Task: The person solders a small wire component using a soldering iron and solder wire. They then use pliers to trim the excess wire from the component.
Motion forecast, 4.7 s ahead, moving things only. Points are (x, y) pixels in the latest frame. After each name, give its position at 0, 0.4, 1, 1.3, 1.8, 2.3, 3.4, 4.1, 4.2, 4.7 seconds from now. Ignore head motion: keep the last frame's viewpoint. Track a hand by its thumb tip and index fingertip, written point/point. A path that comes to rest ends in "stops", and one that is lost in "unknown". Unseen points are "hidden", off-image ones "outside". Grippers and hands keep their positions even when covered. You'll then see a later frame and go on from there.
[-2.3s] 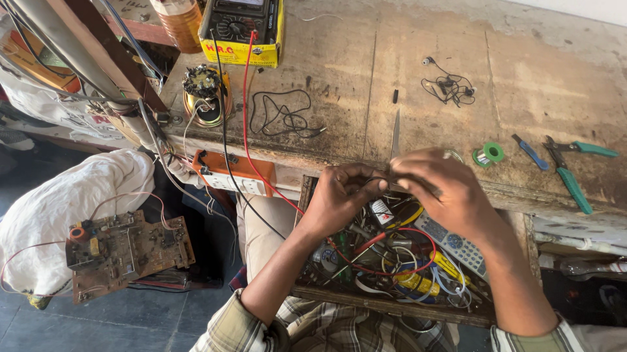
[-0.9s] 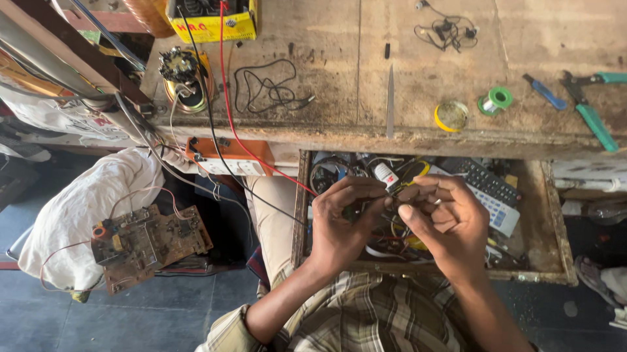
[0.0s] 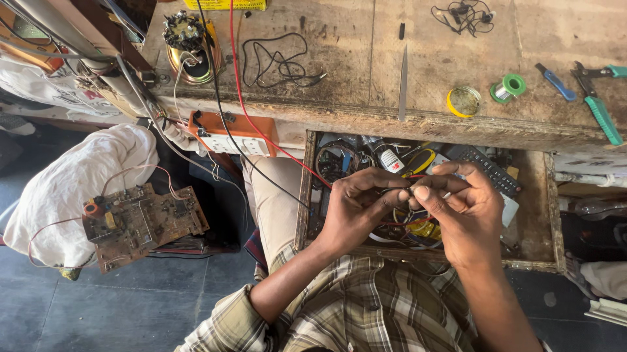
small black wire component: (410, 190) (409, 191) (408, 190) (410, 190) (412, 193) (411, 194) (408, 190) (405, 195) (406, 196) (392, 189)
left hand: (402, 196)/(406, 184) (403, 196)/(405, 187) (403, 197)/(403, 189) (403, 194)/(404, 185) (405, 199)/(410, 188) (404, 199)/(409, 194) (402, 195)/(403, 186) (401, 202)/(402, 195) (400, 203)/(401, 197) (386, 191)/(386, 186)
right hand: (424, 191)/(436, 171) (425, 190)/(439, 170) (422, 194)/(441, 172) (428, 193)/(439, 168) (421, 196)/(428, 170) (422, 195)/(446, 177) (417, 197)/(417, 170) (411, 197)/(411, 183) (410, 199)/(410, 186) (566, 79)/(588, 60)

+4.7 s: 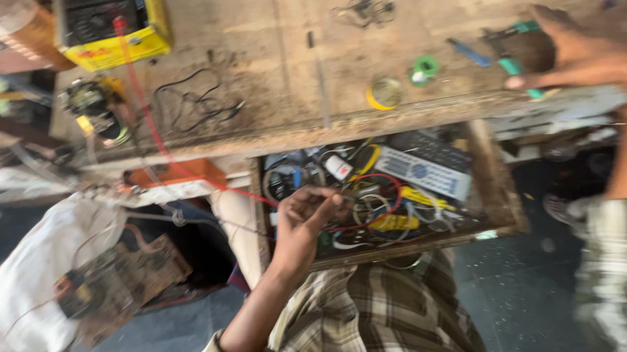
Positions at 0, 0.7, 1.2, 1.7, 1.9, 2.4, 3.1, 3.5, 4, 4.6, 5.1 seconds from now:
small black wire component: (343, 197) (340, 186) (326, 187) (302, 180) stops
green-handled cutting pliers: (507, 50) (501, 126) (355, 225) (337, 213) (333, 214) stops
left hand: (336, 201)/(338, 195) (331, 197)/(331, 185) (320, 193)/(322, 181) (300, 188)/(300, 174) (296, 185)/(298, 172) (297, 186)/(299, 172) (295, 185)/(298, 175) stops
right hand: (485, 44)/(505, 18) (509, 125)/(492, 113) (360, 238)/(346, 225) (342, 227)/(332, 198) (338, 224)/(329, 196) (334, 221)/(324, 198) (336, 220)/(332, 196) (338, 220)/(337, 197) (336, 220)/(335, 197) (332, 223)/(320, 201) (331, 221)/(323, 201)

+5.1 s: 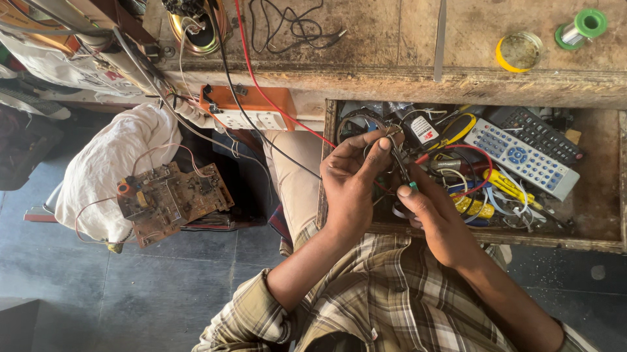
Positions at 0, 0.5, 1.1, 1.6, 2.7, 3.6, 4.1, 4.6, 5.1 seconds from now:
small black wire component: (388, 136) (390, 136) (390, 137) (390, 135) (390, 134) (403, 143) stops
green-handled cutting pliers: (410, 182) (418, 181) (413, 184) (412, 182) (432, 182) stops
left hand: (383, 144)/(386, 134) (383, 145)/(386, 134) (382, 145)/(389, 135) (383, 143)/(388, 133) (381, 140)/(390, 130) (399, 149)/(403, 141) stops
right hand: (407, 189)/(397, 167) (417, 192)/(398, 163) (413, 195)/(395, 168) (411, 190)/(404, 164) (433, 189)/(409, 181) (435, 198)/(406, 169) (434, 197)/(412, 191) stops

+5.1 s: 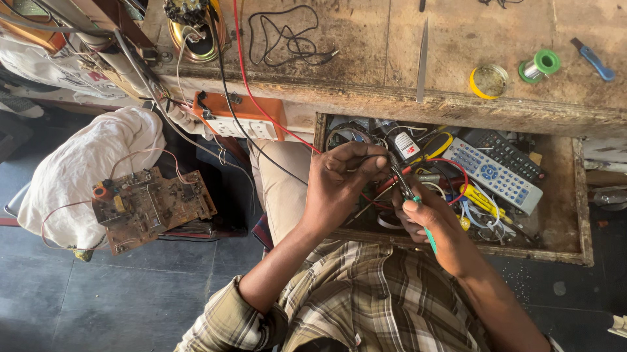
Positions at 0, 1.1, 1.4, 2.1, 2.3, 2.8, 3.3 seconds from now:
small black wire component: (385, 154) (388, 156) (379, 154) (384, 157) (382, 158) (378, 163) (369, 167)
green-handled cutting pliers: (410, 196) (415, 195) (437, 194) (435, 178) (433, 180) (409, 208) (405, 211)
left hand: (381, 161)/(384, 156) (378, 161)/(384, 152) (366, 157)/(373, 149) (376, 160)/(379, 150) (375, 160)/(378, 151) (368, 160)/(375, 158) (360, 163)/(364, 164)
right hand: (411, 206)/(395, 205) (421, 204)/(392, 196) (441, 205)/(409, 197) (419, 205)/(436, 139) (419, 207)/(434, 143) (423, 207)/(385, 215) (420, 205)/(380, 220)

